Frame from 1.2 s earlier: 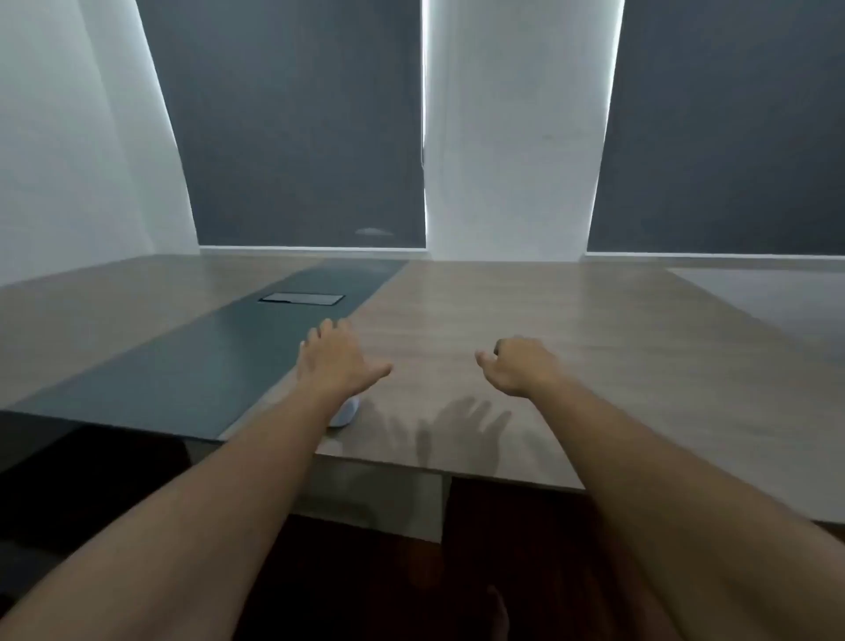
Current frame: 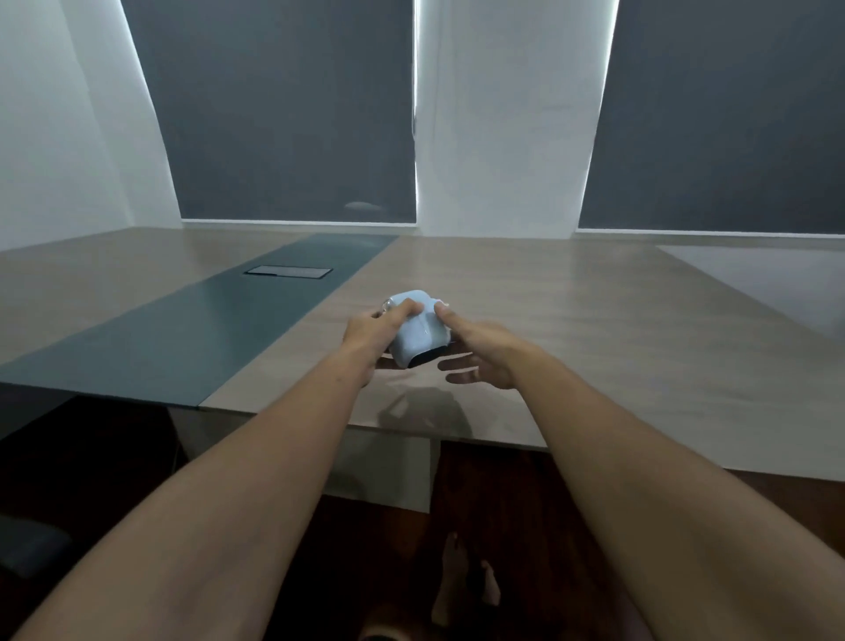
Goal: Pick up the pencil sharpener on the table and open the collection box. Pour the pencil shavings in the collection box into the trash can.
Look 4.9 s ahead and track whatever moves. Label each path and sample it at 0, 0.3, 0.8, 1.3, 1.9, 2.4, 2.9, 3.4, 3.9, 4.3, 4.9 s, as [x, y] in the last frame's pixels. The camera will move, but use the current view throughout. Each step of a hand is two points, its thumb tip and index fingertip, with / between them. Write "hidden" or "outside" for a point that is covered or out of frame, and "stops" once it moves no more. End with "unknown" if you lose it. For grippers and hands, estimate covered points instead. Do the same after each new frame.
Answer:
light blue pencil sharpener: [417, 328] [471, 329] [510, 337] [524, 358] stops
translucent shavings collection box: hidden hidden [583, 352] [638, 369] outside outside outside outside outside outside outside
left hand: [421, 306]/[409, 315] [477, 311]/[464, 313] [527, 327]/[493, 315] [554, 361]/[502, 321] outside outside outside outside outside outside outside
right hand: [434, 305]/[431, 342] [491, 319]/[482, 342] [602, 332]/[599, 349] [657, 354]/[656, 365] outside outside outside outside outside outside outside

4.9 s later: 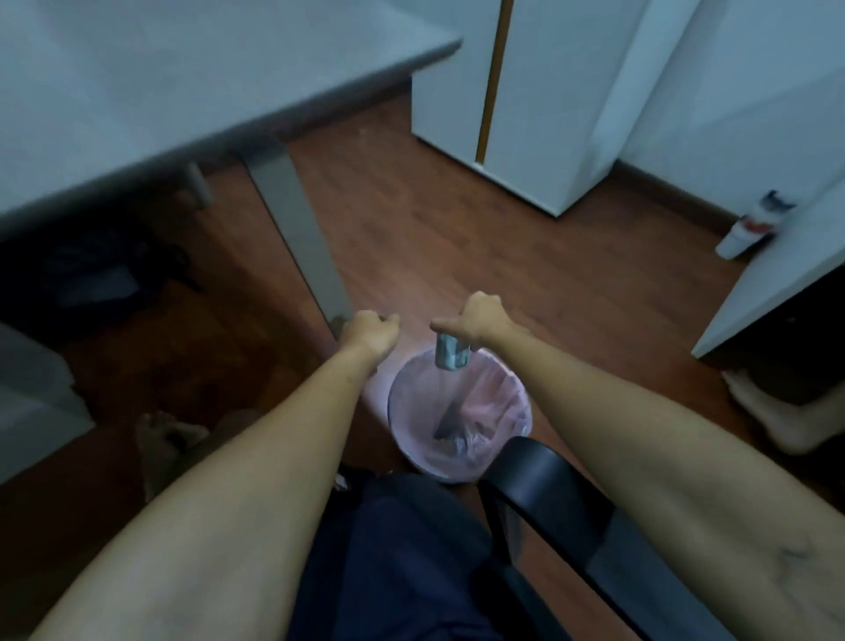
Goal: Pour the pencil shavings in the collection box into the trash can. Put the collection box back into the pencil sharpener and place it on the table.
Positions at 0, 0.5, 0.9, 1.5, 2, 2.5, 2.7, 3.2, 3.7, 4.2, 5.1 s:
translucent shavings collection box: [452, 349] [401, 139] outside outside outside outside outside outside hidden hidden hidden
left hand: [395, 316]/[391, 337] [295, 119]/[298, 160] outside outside outside outside unknown
right hand: [427, 320]/[462, 337] [360, 50]/[413, 97] outside outside outside outside outside outside outside unknown

